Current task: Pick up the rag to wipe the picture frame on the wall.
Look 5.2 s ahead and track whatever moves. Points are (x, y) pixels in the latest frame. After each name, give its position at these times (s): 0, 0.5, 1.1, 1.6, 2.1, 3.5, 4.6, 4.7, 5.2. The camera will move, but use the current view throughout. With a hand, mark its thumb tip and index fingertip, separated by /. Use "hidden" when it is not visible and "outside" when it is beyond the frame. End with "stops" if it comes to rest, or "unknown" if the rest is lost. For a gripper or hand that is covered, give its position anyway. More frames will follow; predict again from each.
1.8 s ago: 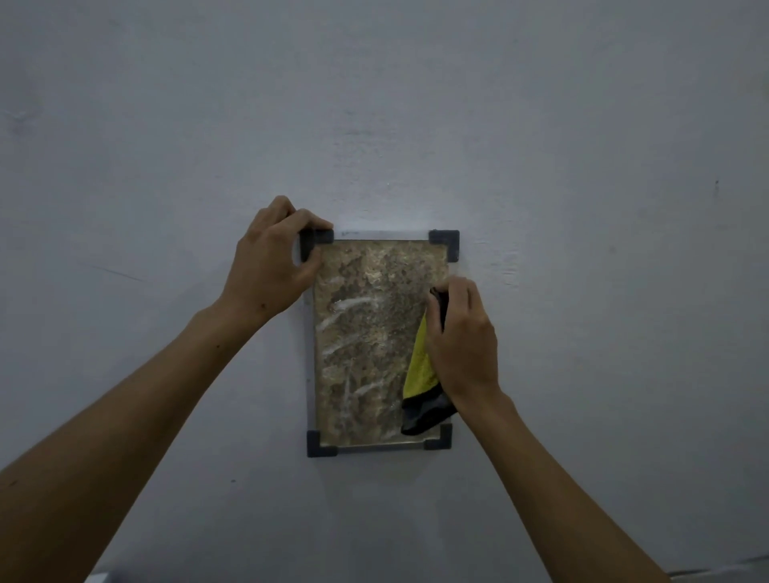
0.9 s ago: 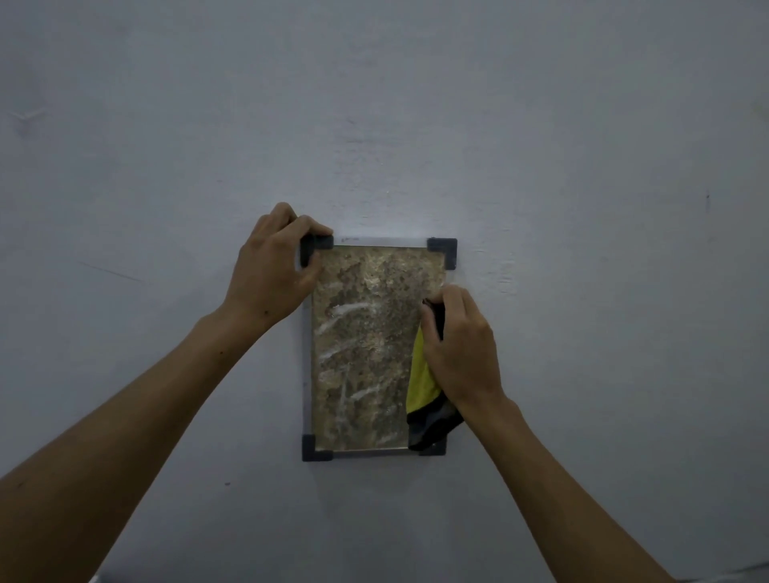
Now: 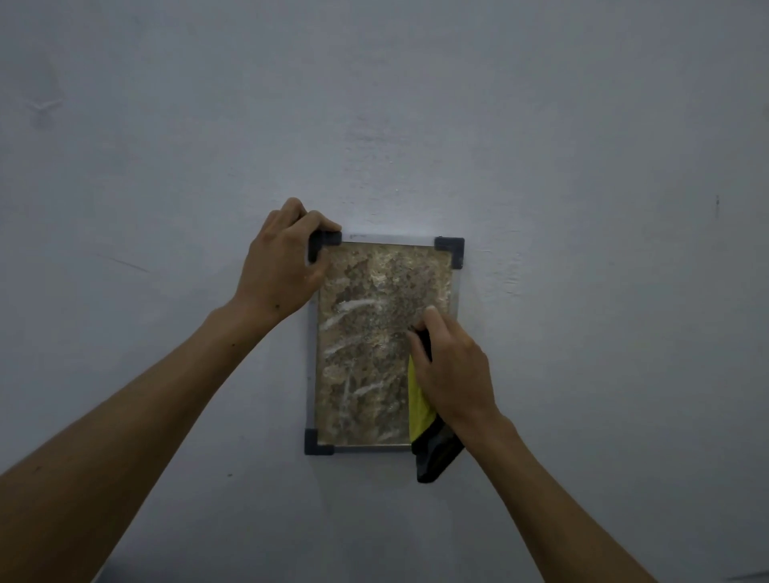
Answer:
yellow and black rag: (424, 414) (410, 389) (392, 376) (383, 386) (380, 402) (394, 391) (443, 435) (440, 411) (404, 384)
left hand: (323, 248)/(330, 231) (323, 248)/(330, 231) (323, 249)/(332, 230) (324, 249)/(333, 232) (323, 249)/(329, 232) (326, 248)/(333, 230) (324, 249)/(331, 232) (325, 249)/(330, 232) (331, 268)/(338, 235)
right hand: (412, 330)/(421, 328) (408, 305)/(418, 304) (394, 299)/(404, 294) (383, 311)/(393, 308) (391, 325)/(399, 327) (401, 315)/(411, 312) (429, 360)/(435, 355) (429, 336)/(434, 330) (410, 311)/(425, 300)

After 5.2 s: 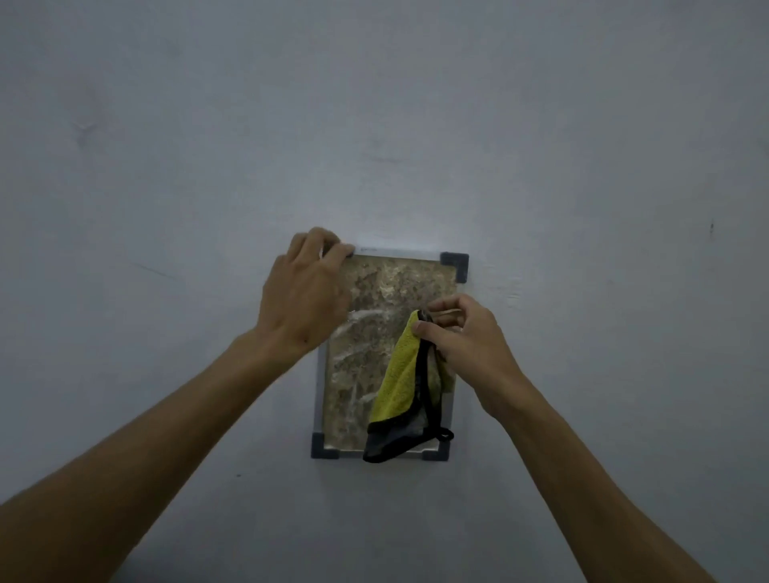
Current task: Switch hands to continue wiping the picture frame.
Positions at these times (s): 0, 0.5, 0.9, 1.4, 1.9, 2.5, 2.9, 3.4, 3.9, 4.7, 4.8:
yellow and black rag: (407, 389) (356, 340) (315, 315) (309, 328) (317, 305) (330, 334) (338, 340) (336, 337) (354, 309) (347, 346) (339, 347)
left hand: (342, 277)/(349, 247) (393, 311)/(382, 275) (344, 252)/(339, 235) (351, 267)/(339, 261) (357, 242)/(350, 232) (376, 277)/(376, 267) (388, 283)/(389, 271) (388, 277)/(392, 265) (394, 239)/(392, 231) (396, 282)/(395, 274) (392, 287)/(391, 277)
right hand: (415, 320)/(430, 310) (380, 273)/(378, 276) (419, 245)/(417, 232) (435, 247)/(435, 251) (436, 250)/(436, 250) stops

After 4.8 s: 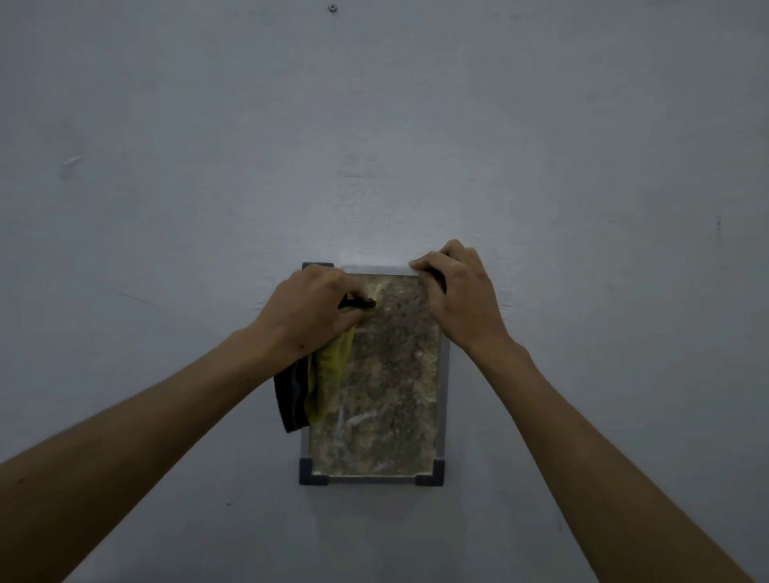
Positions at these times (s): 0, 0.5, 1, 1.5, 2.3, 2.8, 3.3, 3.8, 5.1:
yellow and black rag: (317, 371) (324, 387) (318, 389) (319, 360) (307, 365) (302, 393) (283, 387) (274, 373) (264, 368)
left hand: (371, 306)/(371, 296) (374, 316)/(371, 307) (374, 321)/(373, 313) (360, 293)/(353, 281) (337, 289)/(328, 281) (338, 312)/(326, 310) (332, 308)/(317, 304) (320, 299)/(313, 293) (314, 301)/(308, 297)

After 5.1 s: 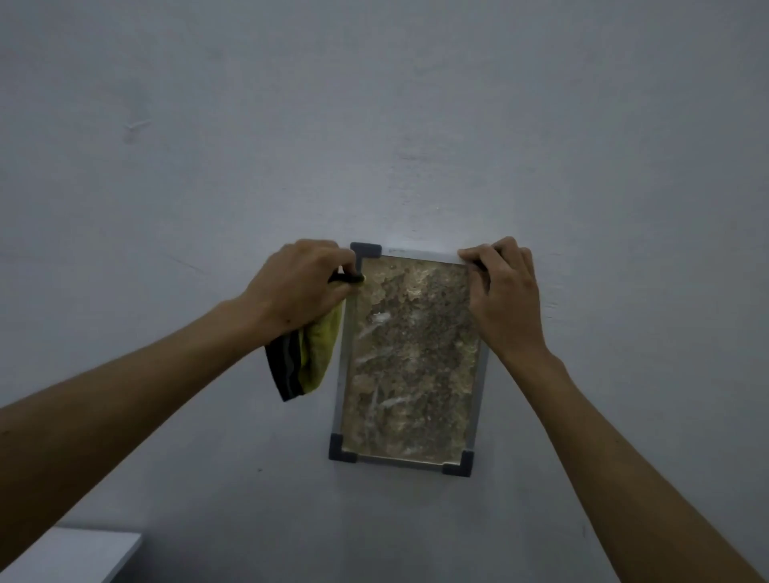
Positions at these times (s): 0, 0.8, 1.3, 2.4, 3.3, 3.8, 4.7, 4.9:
yellow and black rag: (306, 344) (306, 334) (338, 311) (352, 342) (325, 367) (336, 360) (325, 374) (354, 367)
left hand: (360, 282)/(354, 278) (358, 266)/(355, 258) (375, 237)/(367, 228) (389, 275)/(387, 264) (386, 308)/(381, 299) (372, 293)/(369, 283) (388, 316)/(396, 309) (379, 292)/(369, 289)

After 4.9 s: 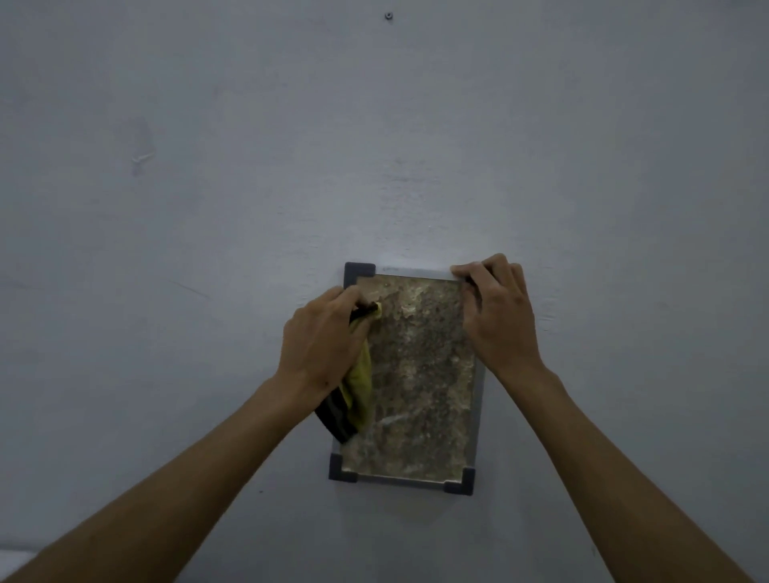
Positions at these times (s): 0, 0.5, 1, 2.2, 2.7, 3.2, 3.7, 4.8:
yellow and black rag: (352, 385) (377, 393) (388, 392) (361, 382) (378, 403) (382, 415) (346, 426) (314, 402)
left hand: (375, 309)/(366, 306) (373, 324)/(364, 327) (380, 327)/(374, 330) (363, 313)/(351, 322) (386, 333)/(376, 333) (392, 346)/(384, 346) (388, 352)/(380, 349) (357, 334)/(353, 325)

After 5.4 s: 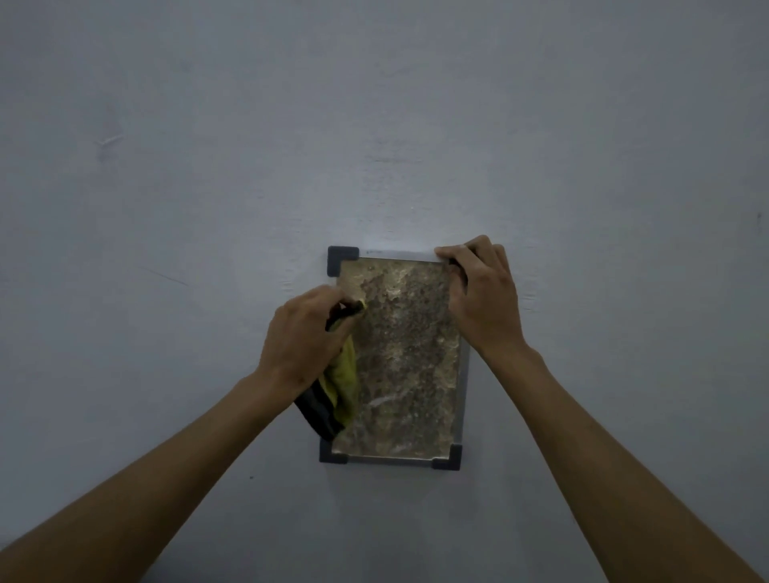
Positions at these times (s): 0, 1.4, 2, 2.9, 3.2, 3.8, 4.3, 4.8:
yellow and black rag: (335, 382) (345, 392) (348, 358) (372, 359) (351, 390) (356, 338) (348, 402) (341, 402)
left hand: (360, 313)/(355, 304) (395, 327)/(394, 323) (386, 284)/(382, 280) (393, 282)/(384, 276) (397, 323)/(391, 319) (390, 277)/(388, 268) (385, 344)/(385, 335) (381, 343)/(379, 336)

